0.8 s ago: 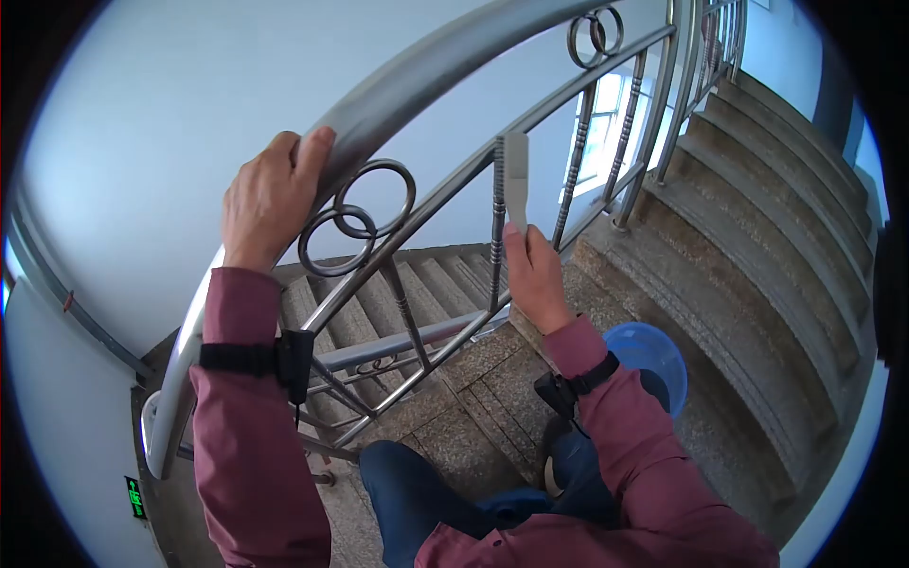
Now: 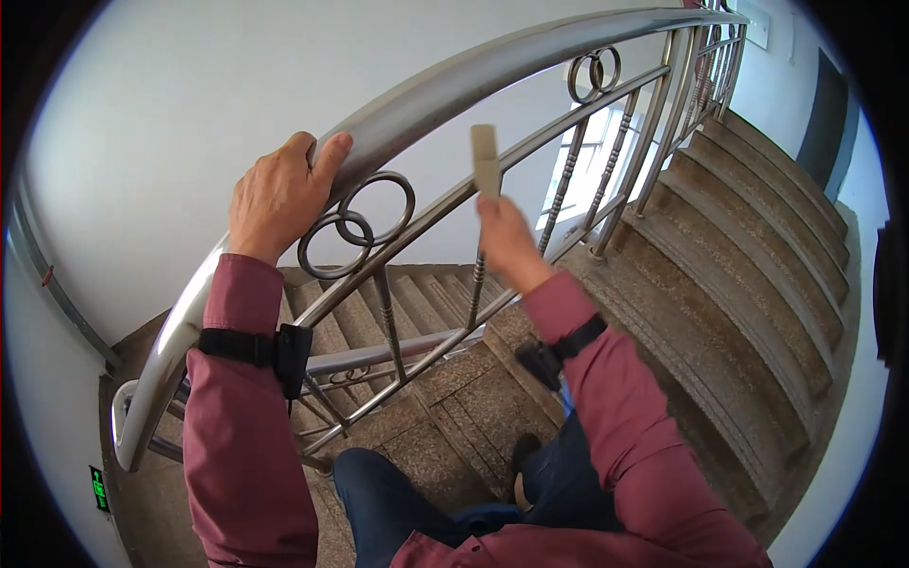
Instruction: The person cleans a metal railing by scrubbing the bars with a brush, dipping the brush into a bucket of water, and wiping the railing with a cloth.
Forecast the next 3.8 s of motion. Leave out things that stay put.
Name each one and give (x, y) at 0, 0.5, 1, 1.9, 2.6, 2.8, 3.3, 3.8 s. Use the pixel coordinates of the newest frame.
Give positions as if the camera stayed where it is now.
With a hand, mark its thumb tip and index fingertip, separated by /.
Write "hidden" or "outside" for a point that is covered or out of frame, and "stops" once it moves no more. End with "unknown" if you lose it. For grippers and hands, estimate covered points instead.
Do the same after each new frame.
beige scrub brush: (487, 168) (534, 147) (510, 206) (593, 58) (625, 412) (615, 415) (640, 409) (635, 412)
left hand: (343, 136)/(308, 164) (346, 134)/(310, 163) (338, 131)/(309, 165) (338, 133)/(311, 162) (307, 138)/(297, 122) (298, 155)/(318, 129) (272, 174)/(270, 158) (231, 413)/(207, 402)
right hand: (483, 197)/(485, 215) (549, 169)/(556, 194) (525, 237)/(533, 257) (599, 100)/(592, 136) (634, 425)/(634, 436) (643, 419)/(642, 422) (673, 408)/(678, 408) (670, 355)/(680, 348)

